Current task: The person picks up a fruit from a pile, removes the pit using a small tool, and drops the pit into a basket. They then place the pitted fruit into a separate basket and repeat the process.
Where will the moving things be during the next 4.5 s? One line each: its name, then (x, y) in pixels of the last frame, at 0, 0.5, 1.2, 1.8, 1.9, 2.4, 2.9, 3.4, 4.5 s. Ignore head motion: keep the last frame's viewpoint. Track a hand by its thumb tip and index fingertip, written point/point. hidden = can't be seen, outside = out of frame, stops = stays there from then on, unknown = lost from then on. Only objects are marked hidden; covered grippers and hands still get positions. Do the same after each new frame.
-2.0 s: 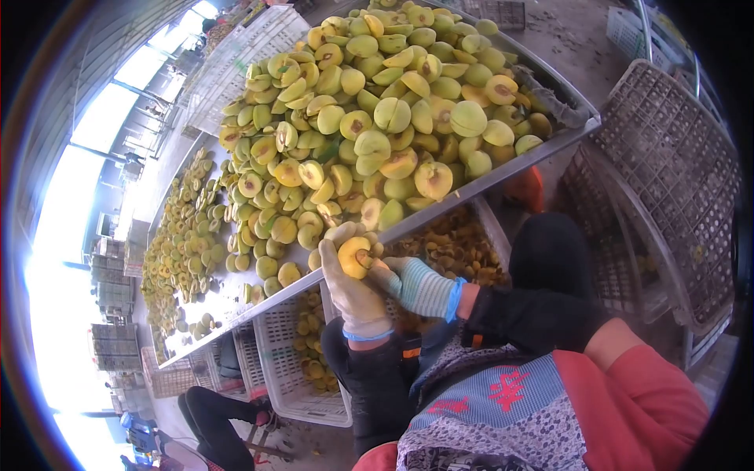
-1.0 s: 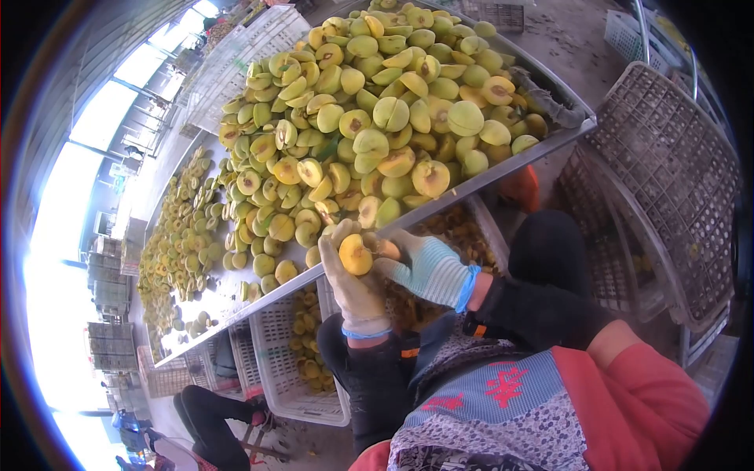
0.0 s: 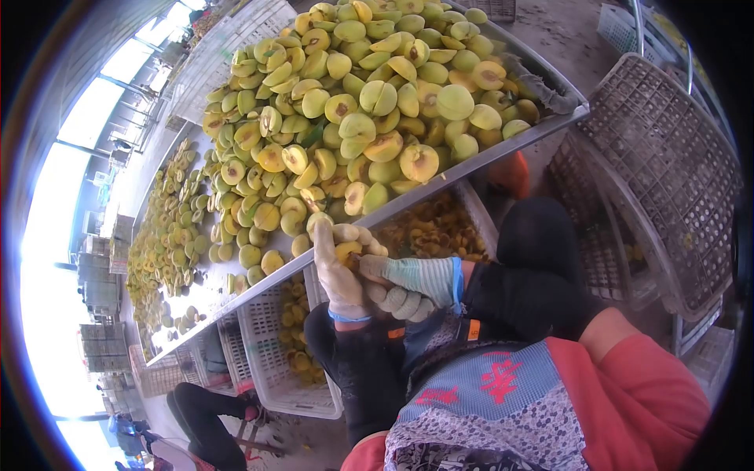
small metal pitting tool: (360, 263) (361, 261) (343, 256) (343, 236) (347, 233) (351, 237) (358, 243) (359, 244) (362, 265)
yellow peach half: (348, 253) (273, 332) hidden hidden hidden hidden hidden hidden hidden
yellow peach half: hidden (246, 257) (245, 240) (313, 225) (318, 227) (334, 233) (340, 234) (348, 236) (369, 249)
left hand: (319, 222)/(342, 234) (227, 301)/(219, 313) (256, 230)/(241, 236) (289, 215)/(299, 206) (292, 219)/(307, 205) (306, 224)/(319, 212) (313, 225)/(325, 211) (326, 214)/(345, 214) (342, 215)/(375, 236)
right hand: (361, 262)/(384, 300) (362, 260)/(375, 290) (342, 270)/(346, 265) (338, 248)/(347, 246) (344, 244)/(353, 243) (350, 244)/(350, 252) (353, 238)/(357, 278) (354, 240)/(355, 275) (363, 258)/(388, 300)

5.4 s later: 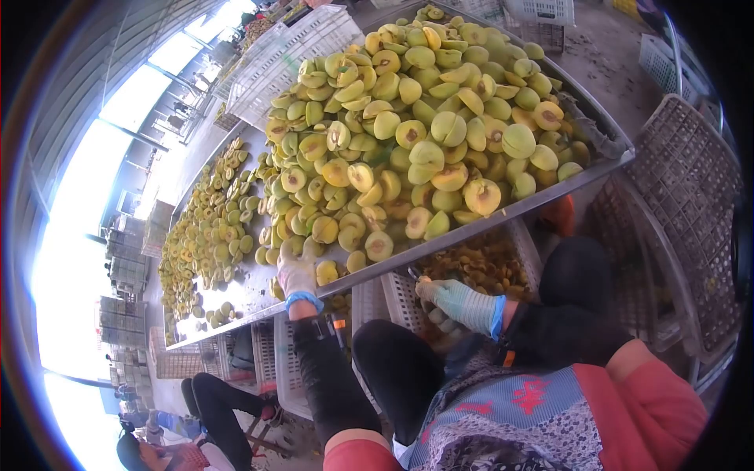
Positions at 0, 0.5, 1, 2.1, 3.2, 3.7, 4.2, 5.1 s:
small metal pitting tool: (418, 277) (419, 269) (411, 259) (425, 260) (433, 288) (438, 274) (432, 280) (437, 249)
yellow peach half: (311, 247) (300, 244) (390, 251) (416, 253) (326, 308) hidden hidden hidden
yellow peach half: hidden hidden hidden hidden hidden (305, 219) (317, 228) (415, 263)
left hand: (310, 246)/(290, 247) (321, 246)/(302, 243) (396, 247)/(383, 231) (392, 251)/(409, 231) (299, 295)/(313, 290) (322, 224)/(299, 220) (332, 224)/(314, 221) (387, 244)/(405, 237)
right hand: (417, 285)/(425, 306) (416, 281)/(418, 291) (413, 267)/(412, 268) (430, 263)/(420, 293) (434, 289)/(448, 324) (431, 280)/(435, 292) (431, 282)/(436, 305) (423, 286)/(420, 240)

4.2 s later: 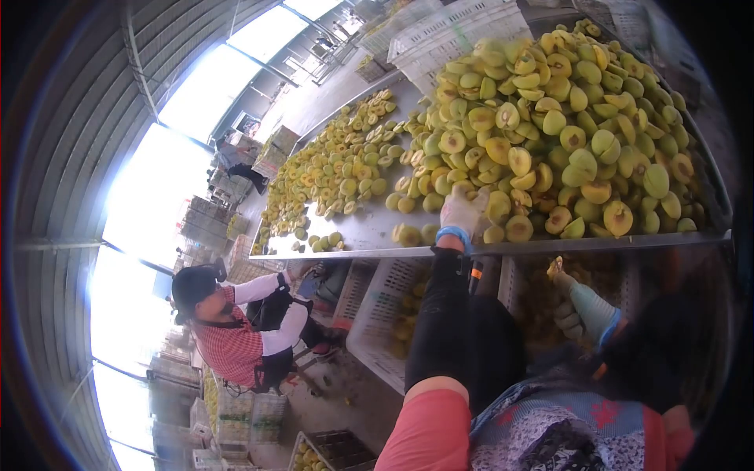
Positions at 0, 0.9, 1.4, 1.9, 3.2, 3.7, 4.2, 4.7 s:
small metal pitting tool: (560, 274) (577, 247) (591, 240) (592, 231) (544, 271) (569, 274) (543, 279) (549, 248)
yellow peach half: (467, 192) (553, 252) (569, 246) (546, 246) (544, 255) (500, 260) hidden hidden
orange-yellow peach half: hidden (547, 251) (561, 246) (556, 252) (535, 210) stops
yellow peach half: hidden hidden hidden hidden (468, 236) (468, 236) (466, 217) (538, 237)
left hand: (483, 193)/(465, 185) (539, 225)/(551, 227) (565, 234)/(565, 231) (541, 232)/(548, 225) (525, 226)/(548, 239) (479, 228)/(502, 236) (479, 225)/(459, 217) (532, 224)/(536, 213)
right hand: (557, 276)/(554, 298) (557, 274)/(566, 234) (569, 256)/(568, 240) (586, 233)/(569, 250) (542, 270)/(534, 285) (575, 277)/(569, 312) (543, 282)/(544, 303) (550, 258)/(546, 252)

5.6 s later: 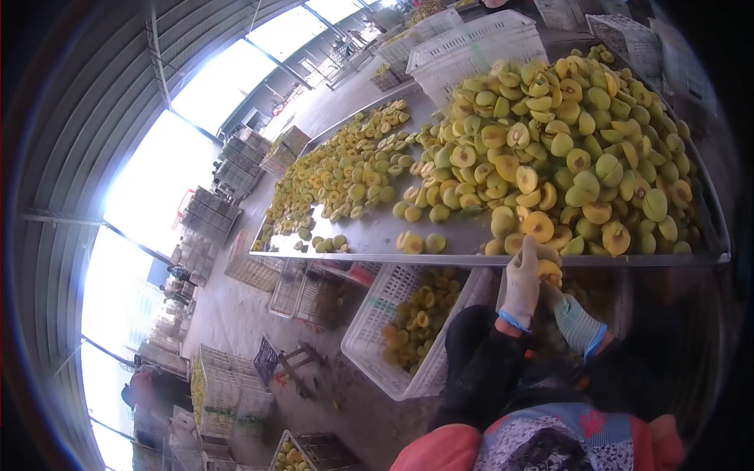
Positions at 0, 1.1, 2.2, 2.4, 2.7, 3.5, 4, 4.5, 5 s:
small metal pitting tool: (550, 288) (551, 288) (556, 269) (562, 262) (552, 276) (563, 288) (570, 296) (569, 273) (566, 260)
orange-yellow peach half: (537, 227) (537, 227) (537, 227) (537, 227) (537, 227) (537, 227) (537, 227) (541, 223) (548, 248)
yellow peach half: (439, 213) (448, 213) (540, 253) (554, 264) (549, 265) (558, 266) (520, 273) hidden hidden
left hand: (531, 237)/(552, 255) (457, 214)/(449, 217) (532, 219)/(533, 209) (536, 229)/(554, 227) (528, 228)/(544, 230) (544, 235)/(560, 249) (498, 236)/(511, 243) (553, 225)/(533, 205) (545, 228)/(551, 224)
right hand: (543, 290)/(538, 296) (555, 291)/(548, 318) (556, 272)/(550, 272) (559, 268)/(554, 271) (552, 280)/(547, 285) (557, 285)/(548, 304) (582, 288)/(574, 325) (568, 277)/(557, 288) (565, 267)/(561, 268)

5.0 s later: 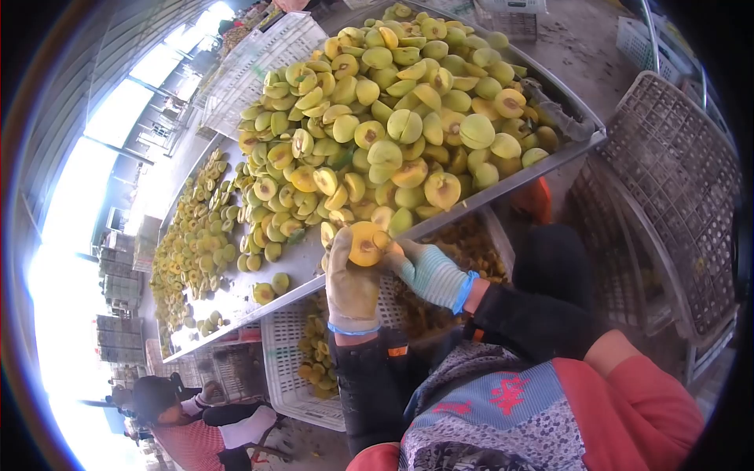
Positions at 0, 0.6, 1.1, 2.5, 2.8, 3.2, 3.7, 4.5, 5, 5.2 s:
small metal pitting tool: (389, 246) (390, 259) (392, 263) (396, 272) (391, 278) (398, 278) (396, 279) (386, 280) (408, 275) (397, 272)
orange-yellow peach half: (364, 244) (373, 255) (380, 254) (392, 258) (391, 266) (394, 264) (394, 265) (384, 267) (289, 303) hidden
peach pit with yellow flesh: hidden hidden hidden hidden hidden hidden hidden (383, 274) (403, 271) (393, 267)
left hand: (340, 233)/(351, 222) (342, 235)/(358, 228) (353, 241)/(369, 232) (370, 228)/(397, 244) (369, 236)/(401, 254) (368, 235)/(400, 250) (367, 237)/(400, 252) (351, 235)/(379, 248) (256, 297)/(270, 284) (252, 276)/(252, 278)
right hand: (388, 256)/(390, 254) (388, 265)/(388, 275) (390, 258)/(387, 285) (394, 270)/(402, 305) (393, 277)/(413, 316) (395, 271)/(414, 313) (393, 276)/(410, 314) (385, 282)/(383, 309) (401, 273)/(407, 305) (398, 270)/(402, 304)

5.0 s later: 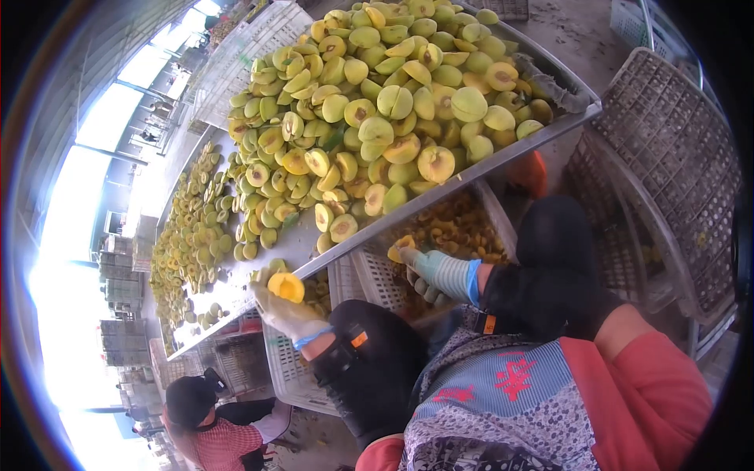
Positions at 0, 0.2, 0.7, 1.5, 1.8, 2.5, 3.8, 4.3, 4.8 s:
small metal pitting tool: (404, 252) (393, 249) (388, 236) (394, 243) (383, 245) (385, 256) (387, 257) (393, 219) (378, 228)
pale yellow peach half: (324, 217) (324, 217) (315, 208) (367, 247) (366, 249) (380, 248) hidden hidden hidden
yellow-green peach half: (325, 243) (325, 243) (325, 243) (325, 243) (325, 243) (325, 243) (325, 243) (322, 207) (358, 226)
peach pit with yellow flesh: (399, 248) (388, 244) (391, 231) hidden hidden hidden hidden hidden hidden
left hand: (251, 282)/(265, 269) (245, 261)/(247, 264) (324, 206)/(303, 202) (377, 233)/(374, 232) (340, 234)/(355, 225) (349, 232)/(362, 226) (292, 233)/(286, 242) (310, 200)/(310, 189) (328, 217)/(358, 200)
right hand: (397, 251)/(405, 283) (393, 247)/(400, 282) (389, 233)/(397, 270) (394, 241)/(406, 280) (386, 249)/(387, 272) (382, 256)/(379, 276) (383, 255)/(393, 279) (387, 227)/(387, 236) (381, 235)/(382, 235)

